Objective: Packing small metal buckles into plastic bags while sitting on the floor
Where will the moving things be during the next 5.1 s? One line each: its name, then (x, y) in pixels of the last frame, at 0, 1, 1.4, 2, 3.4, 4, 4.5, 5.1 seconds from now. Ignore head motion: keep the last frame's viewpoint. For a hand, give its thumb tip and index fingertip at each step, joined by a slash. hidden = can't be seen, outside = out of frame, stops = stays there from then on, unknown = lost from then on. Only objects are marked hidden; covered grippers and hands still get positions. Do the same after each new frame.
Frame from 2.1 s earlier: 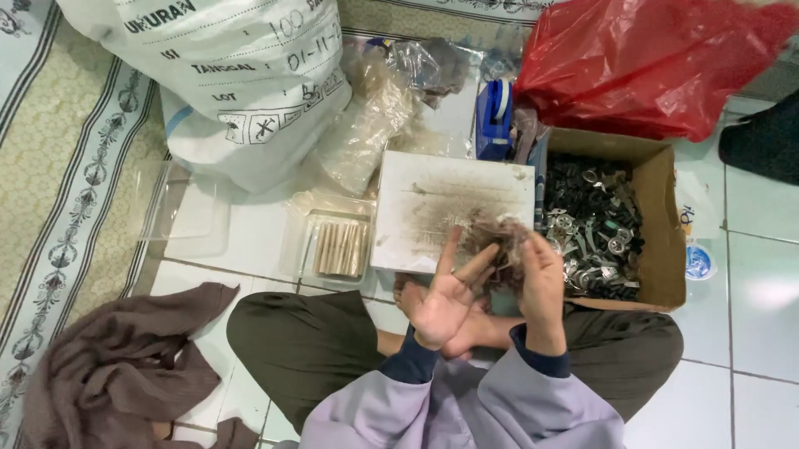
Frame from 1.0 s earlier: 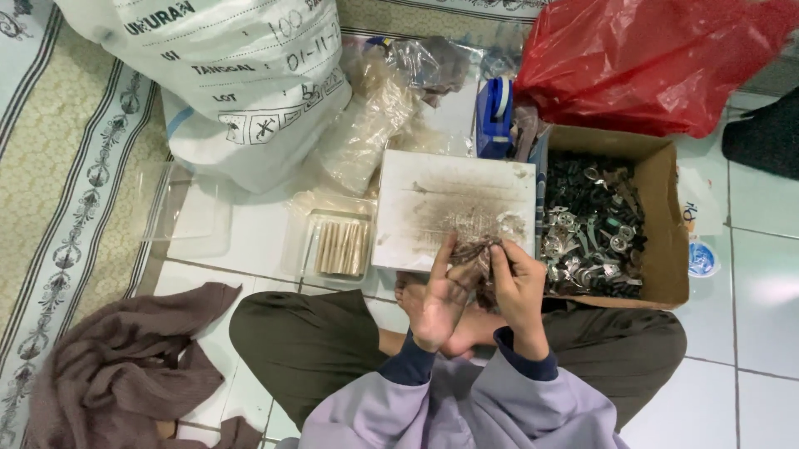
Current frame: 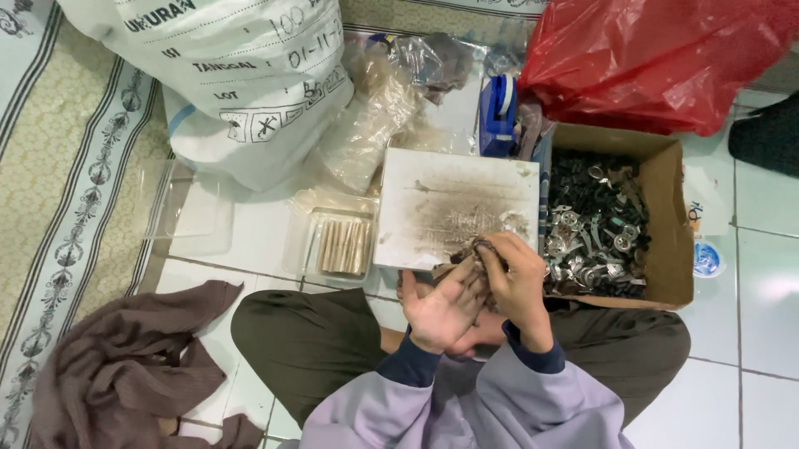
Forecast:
brown patterned rag: (477, 258) (487, 268) (503, 266) (487, 282) (503, 268) (458, 288) (453, 230) (444, 134)
left hand: (400, 272)/(482, 254) (415, 270)/(493, 259) (467, 258)/(473, 235) (475, 269)/(487, 234) (394, 288)/(442, 225) (449, 296)/(462, 271) (451, 247)/(426, 211) (455, 179)/(451, 159)
right hand: (482, 242)/(475, 240) (502, 239)/(494, 260) (555, 235)/(538, 256) (498, 253)/(486, 246) (544, 214)/(528, 234) (476, 274)/(460, 272) (466, 236)/(459, 229) (488, 165)/(495, 155)

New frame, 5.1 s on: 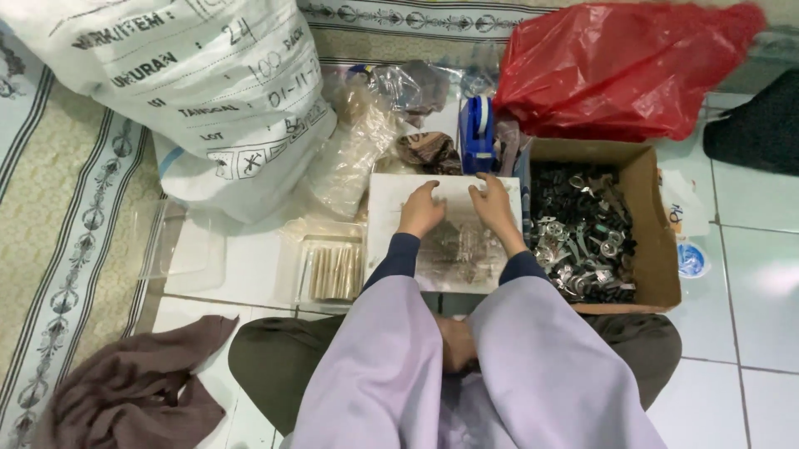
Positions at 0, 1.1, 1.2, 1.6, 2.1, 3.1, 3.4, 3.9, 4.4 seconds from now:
silver watch-like buckle: hidden hidden hidden hidden (561, 257) (579, 248) (568, 247) (471, 236) (469, 234)
left hand: (441, 201)/(436, 181) (541, 282)/(549, 250) (536, 279)/(550, 250) (553, 265)/(550, 249) (543, 272)/(552, 253) (587, 247)/(582, 241) (570, 250)/(576, 244) (471, 251)/(471, 231) (468, 249)/(466, 230)
right hand: (472, 185)/(478, 174) (569, 275)/(595, 253) (567, 277)/(593, 254) (579, 256)/(600, 245) (575, 264)/(593, 246) (591, 250)/(593, 241) (593, 251)/(588, 235) (466, 254)/(471, 233) (468, 256)/(474, 236)

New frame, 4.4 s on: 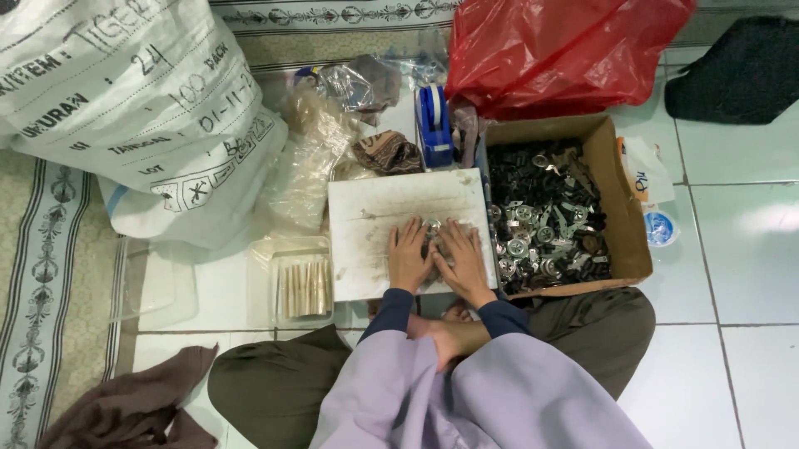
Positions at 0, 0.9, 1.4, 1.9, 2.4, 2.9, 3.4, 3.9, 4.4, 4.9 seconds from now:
silver watch-like buckle: hidden hidden (526, 240) (533, 234) (525, 229) (412, 227) stops
left hand: (433, 244)/(429, 224) (513, 259)/(519, 234) (521, 241)/(518, 238) (530, 225)/(526, 225) (525, 223)/(529, 220) (408, 226)/(394, 207) (419, 239)/(418, 226) (414, 237)/(413, 223) (540, 239)/(548, 217) (509, 256)/(511, 238)
right hand: (431, 252)/(436, 230) (526, 258)/(541, 229) (529, 245)/(534, 236) (542, 230)/(539, 229) (533, 229)/(525, 230) (422, 248)/(427, 219) (421, 246)/(428, 222) (454, 226)/(465, 201) (537, 247)/(545, 218) (529, 259)/(520, 238)

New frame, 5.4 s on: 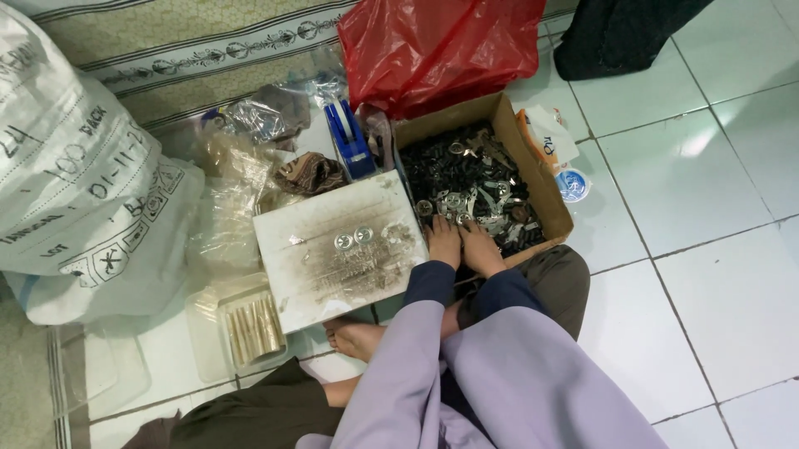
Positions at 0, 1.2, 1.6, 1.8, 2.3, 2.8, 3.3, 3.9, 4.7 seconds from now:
bronze watch-like buckle: (454, 228) (395, 221) (320, 240) stops
silver watch-like buckle: hidden hidden hidden hidden hidden hidden hidden (460, 228) (400, 233)
left hand: (453, 235)/(451, 227) (377, 230)/(378, 221) (327, 250)/(324, 239) (338, 251)/(332, 241) (339, 253)/(335, 241) (398, 219)/(404, 203) (449, 252)/(447, 233) (448, 239)/(451, 244) (397, 238)/(390, 225)
right hand: (468, 244)/(458, 227) (420, 220)/(421, 206) (349, 254)/(345, 234) (346, 256)/(344, 236) (346, 259)/(344, 234) (442, 215)/(451, 199) (454, 234)/(460, 220) (462, 226)/(465, 219) (420, 230)/(420, 213)

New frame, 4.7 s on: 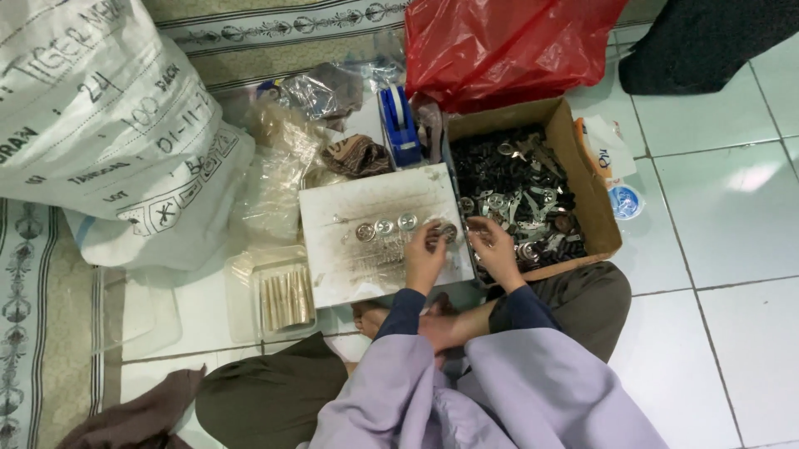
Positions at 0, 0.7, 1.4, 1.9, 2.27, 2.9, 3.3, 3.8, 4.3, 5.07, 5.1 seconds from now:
silver watch-like buckle: (447, 232) (407, 238) stops
silver watch-like buckle: hidden hidden hidden hidden hidden (504, 233) (509, 227) (489, 229) (397, 242) (390, 246) (389, 246)
left hand: (444, 236)/(439, 222) (401, 245)/(392, 225) (404, 245)/(393, 223) (508, 240)/(516, 208) (494, 244)/(497, 224) (498, 239)/(499, 231) (499, 223)/(496, 216) (475, 223)/(473, 220) (393, 242)/(389, 235) (387, 247)/(381, 230) (387, 247)/(380, 229)
right hand: (469, 232)/(470, 215) (412, 259)/(407, 235) (425, 248)/(426, 221) (503, 242)/(512, 219) (494, 258)/(487, 238) (507, 233)/(503, 236) (519, 222)/(515, 225) (499, 232)/(505, 216) (406, 256)/(405, 235) (415, 243)/(411, 222) (418, 240)/(414, 219)

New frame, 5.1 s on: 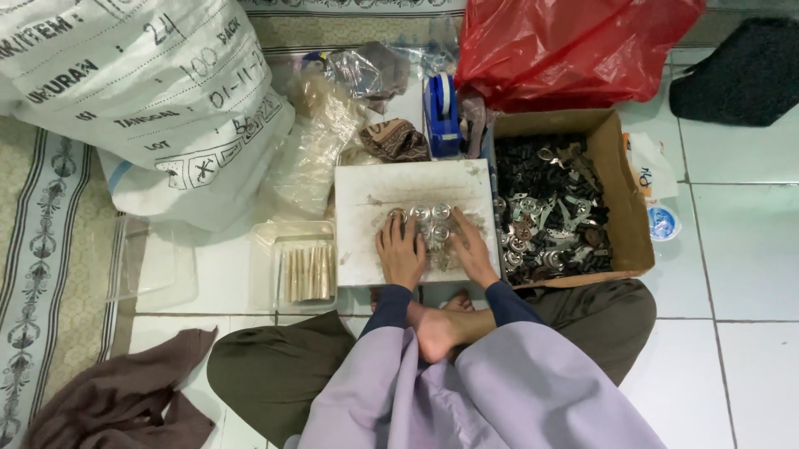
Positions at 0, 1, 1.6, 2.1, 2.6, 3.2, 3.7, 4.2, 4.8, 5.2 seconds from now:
bronze watch-like buckle: hidden hidden (526, 240) (536, 230) (529, 228) (402, 234) stops
left hand: (419, 235)/(414, 216) (513, 253)/(510, 241) (519, 241)/(517, 237) (538, 233)/(532, 225) (532, 225)/(526, 222) (403, 233)/(392, 220) (405, 237)/(395, 217) (404, 243)/(391, 216) (530, 241)/(548, 213) (517, 247)/(515, 234)
right hand: (451, 232)/(451, 210) (520, 243)/(532, 223) (529, 238)/(527, 231) (542, 230)/(544, 222) (535, 232)/(536, 228) (414, 250)/(416, 224) (414, 249)/(416, 224) (415, 252)/(423, 223) (535, 237)/(549, 209) (531, 243)/(538, 222)

